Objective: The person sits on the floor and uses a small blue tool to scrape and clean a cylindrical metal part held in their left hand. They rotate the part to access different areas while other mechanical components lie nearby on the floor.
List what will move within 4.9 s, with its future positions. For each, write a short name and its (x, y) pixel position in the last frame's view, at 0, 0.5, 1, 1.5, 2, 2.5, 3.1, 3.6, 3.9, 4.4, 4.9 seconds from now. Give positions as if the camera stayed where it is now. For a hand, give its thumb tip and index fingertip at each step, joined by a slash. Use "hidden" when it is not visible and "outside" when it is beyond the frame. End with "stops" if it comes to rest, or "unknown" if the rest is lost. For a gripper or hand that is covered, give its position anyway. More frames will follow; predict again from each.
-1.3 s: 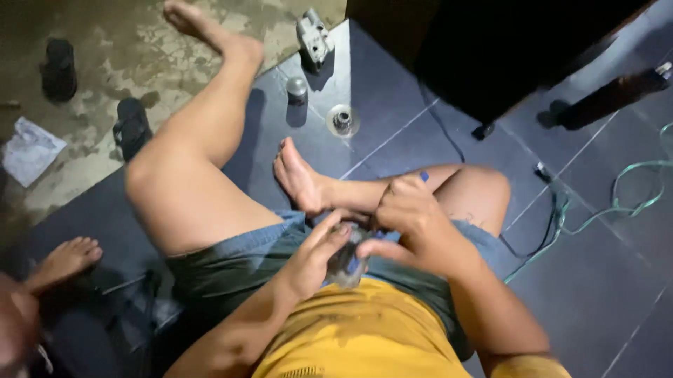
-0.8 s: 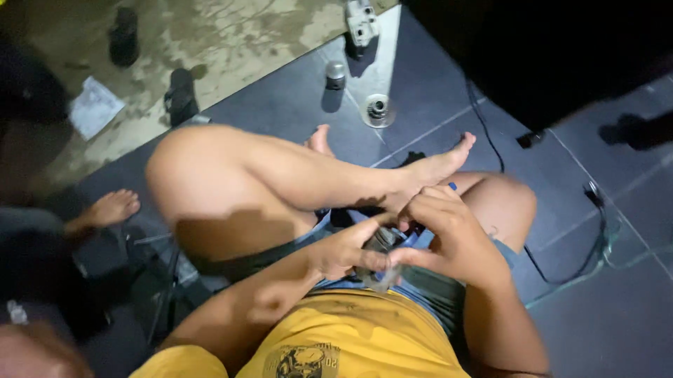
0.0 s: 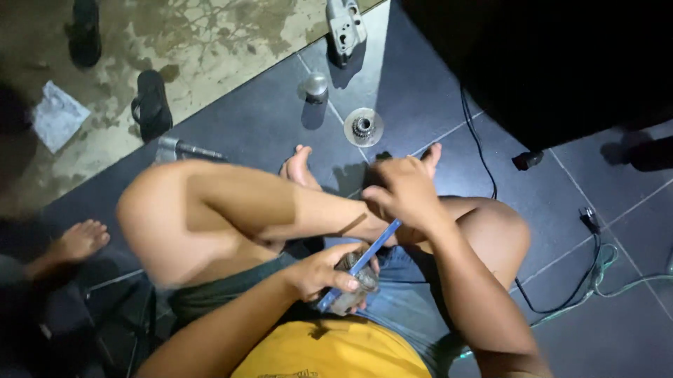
cylindrical metal part: (355, 286) (346, 246) (342, 195) (343, 187) (335, 170) (339, 179) (352, 171) (367, 178) (363, 180) (353, 178) (351, 184)
thin blue scraping tool: (361, 264) (346, 220) (353, 192) (367, 164) (358, 163) (389, 154) (390, 141) (405, 140) (394, 147) (408, 132) (415, 139)
left hand: (355, 287)/(375, 270) (342, 238)/(361, 228) (356, 208)/(358, 181) (347, 159)/(358, 170) (344, 154)/(345, 151) (347, 157)/(345, 164) (355, 142)/(361, 157) (365, 151)/(372, 154) (363, 153)/(377, 161) (353, 151)/(365, 161) (345, 154)/(363, 166)
right hand: (369, 186)/(377, 156) (362, 243)/(366, 233) (372, 204)/(384, 159) (368, 167)/(374, 162) (364, 162)/(377, 160) (367, 161)/(378, 164) (371, 146)/(388, 148) (391, 143)/(409, 146) (380, 154)/(397, 149) (378, 145)/(398, 143) (387, 144)/(405, 148)

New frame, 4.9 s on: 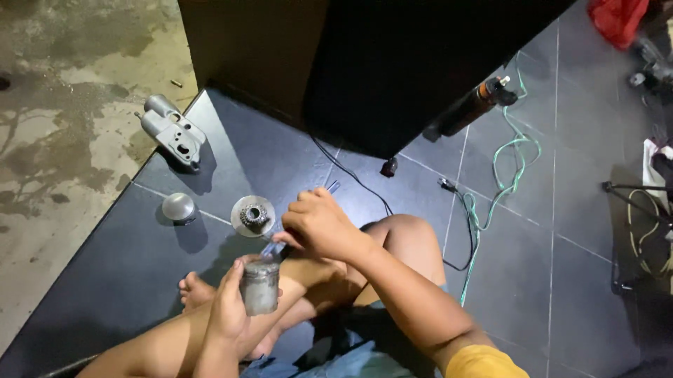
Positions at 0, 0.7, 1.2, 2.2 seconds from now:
thin blue scraping tool: (299, 222) (276, 256) (289, 238) (276, 231)
right hand: (275, 241)/(294, 233) (267, 275)/(280, 257) (267, 257)/(282, 241) (260, 248)/(277, 237)

